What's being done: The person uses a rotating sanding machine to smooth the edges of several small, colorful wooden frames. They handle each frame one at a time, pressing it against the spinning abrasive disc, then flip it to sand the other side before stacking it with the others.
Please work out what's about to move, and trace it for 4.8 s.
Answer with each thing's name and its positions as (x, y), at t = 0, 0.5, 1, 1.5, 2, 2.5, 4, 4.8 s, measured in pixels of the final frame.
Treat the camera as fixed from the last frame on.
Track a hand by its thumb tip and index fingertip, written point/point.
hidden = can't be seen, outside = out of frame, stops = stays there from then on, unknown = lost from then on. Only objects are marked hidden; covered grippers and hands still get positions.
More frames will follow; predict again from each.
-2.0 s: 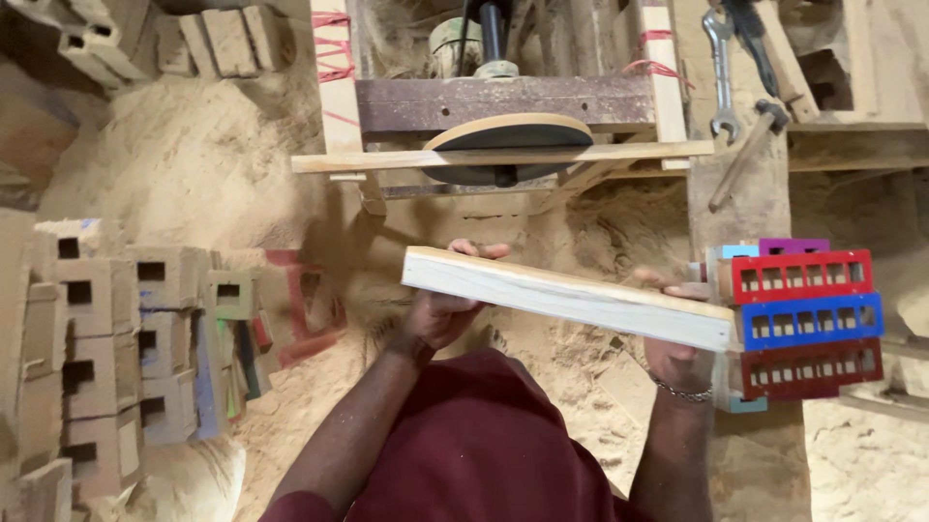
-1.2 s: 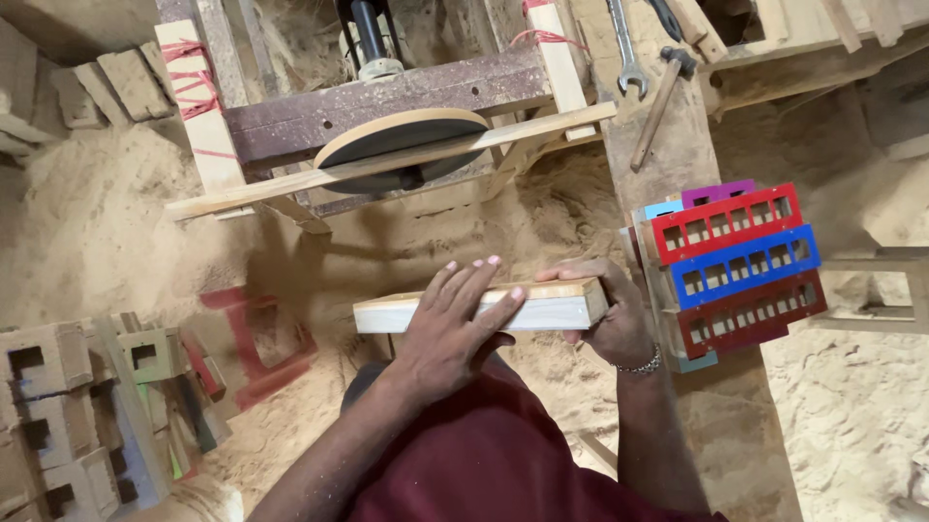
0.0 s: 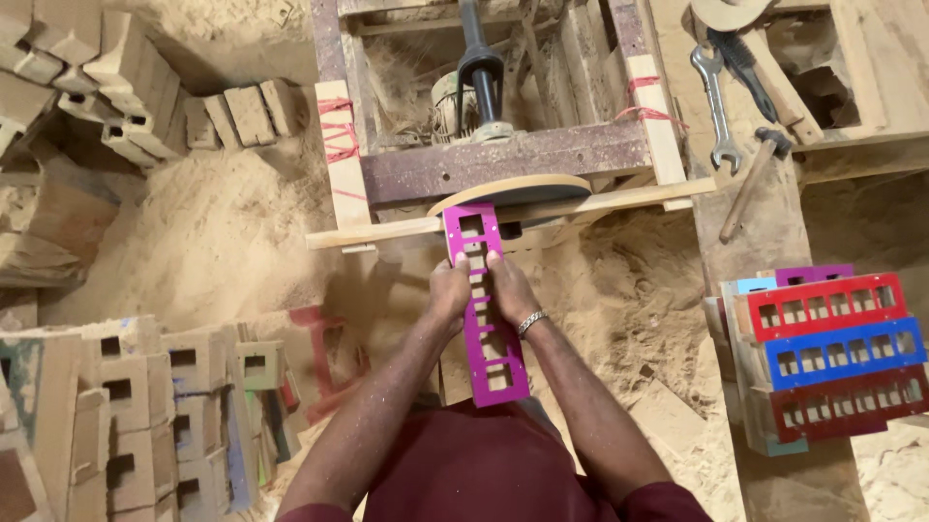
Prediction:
magenta-faced wooden frame: (485, 304) (509, 299) (547, 293) (580, 278) (640, 325) (521, 314) (586, 277) (486, 311)
left hand: (461, 255)/(478, 265) (487, 253)/(497, 260) (526, 249)/(537, 262) (557, 238)/(566, 249) (613, 351)/(611, 303) (497, 270)/(512, 283) (565, 230)/(562, 244) (427, 327)/(430, 311)
right hand: (497, 251)/(483, 272) (521, 250)/(501, 268) (561, 245)/(542, 254) (596, 233)/(575, 242) (643, 348)/(634, 310) (537, 268)/(520, 288) (601, 227)/(584, 252) (562, 321)/(565, 293)

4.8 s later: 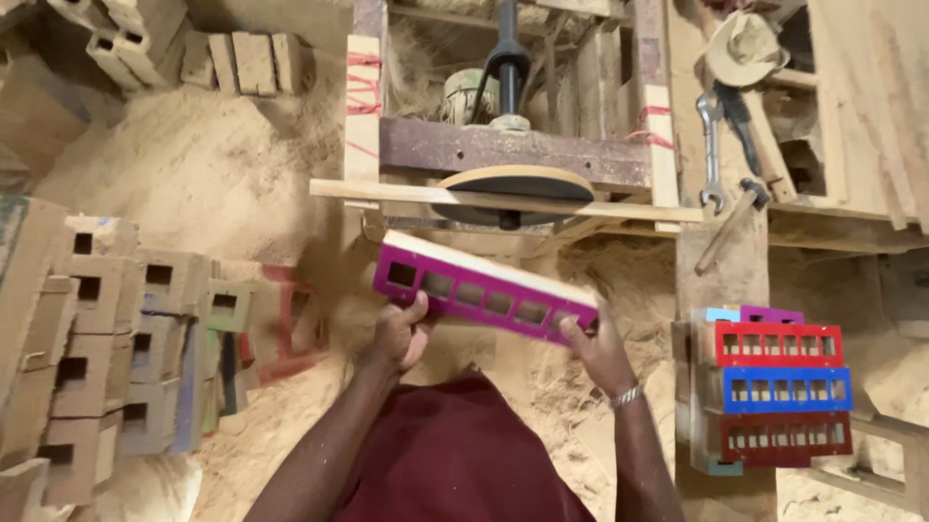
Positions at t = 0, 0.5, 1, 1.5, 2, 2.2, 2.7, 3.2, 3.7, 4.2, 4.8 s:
magenta-faced wooden frame: (488, 290) (427, 220) (404, 205) (423, 206) (451, 215) (461, 217) (505, 215) (536, 221) (564, 226) (609, 215) (565, 328)
left hand: (425, 294)/(430, 280) (373, 227)/(374, 216) (355, 214)/(363, 215) (376, 213)/(379, 207) (406, 222)/(410, 221) (418, 222)/(419, 220) (464, 225)/(461, 224) (496, 228)/(494, 233) (528, 233)/(512, 246) (572, 235)/(554, 236) (485, 335)/(482, 291)
right hand: (562, 312)/(566, 290) (523, 232)/(502, 247) (499, 213)/(480, 234) (520, 215)/(499, 222) (548, 225)/(533, 228) (557, 225)/(533, 239) (600, 220)/(577, 233) (631, 223)/(605, 237) (658, 229)/(630, 244) (699, 225)/(669, 241) (674, 379)/(660, 309)

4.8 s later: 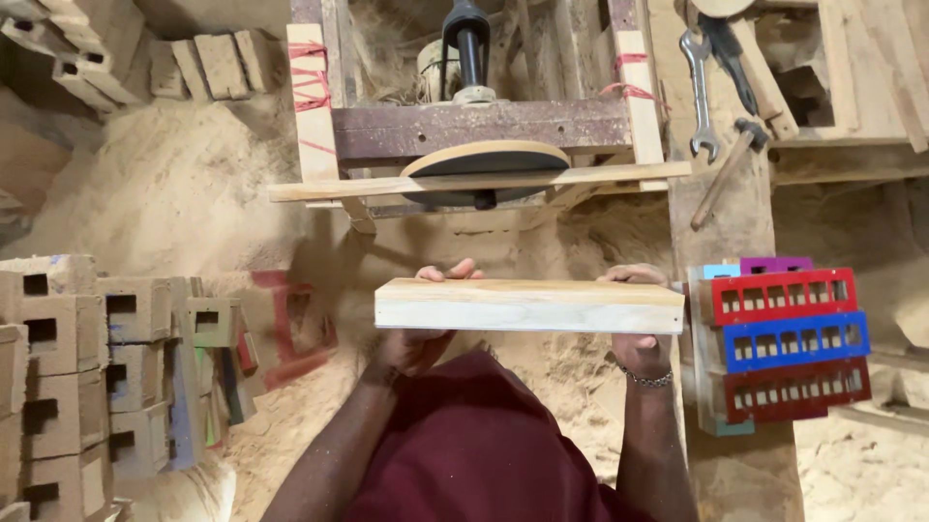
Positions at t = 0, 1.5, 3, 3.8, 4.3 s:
magenta-faced wooden frame: (528, 306) (478, 272) (563, 254) (518, 299) (482, 302)
left hand: (445, 325)/(440, 279) (463, 239)/(473, 244) (548, 219)/(551, 222) (509, 337)/(486, 302) (415, 313)/(448, 300)
right hand: (644, 345)/(630, 271) (496, 224)/(478, 231) (578, 204)/(560, 214) (526, 327)/(550, 290) (466, 365)/(474, 344)

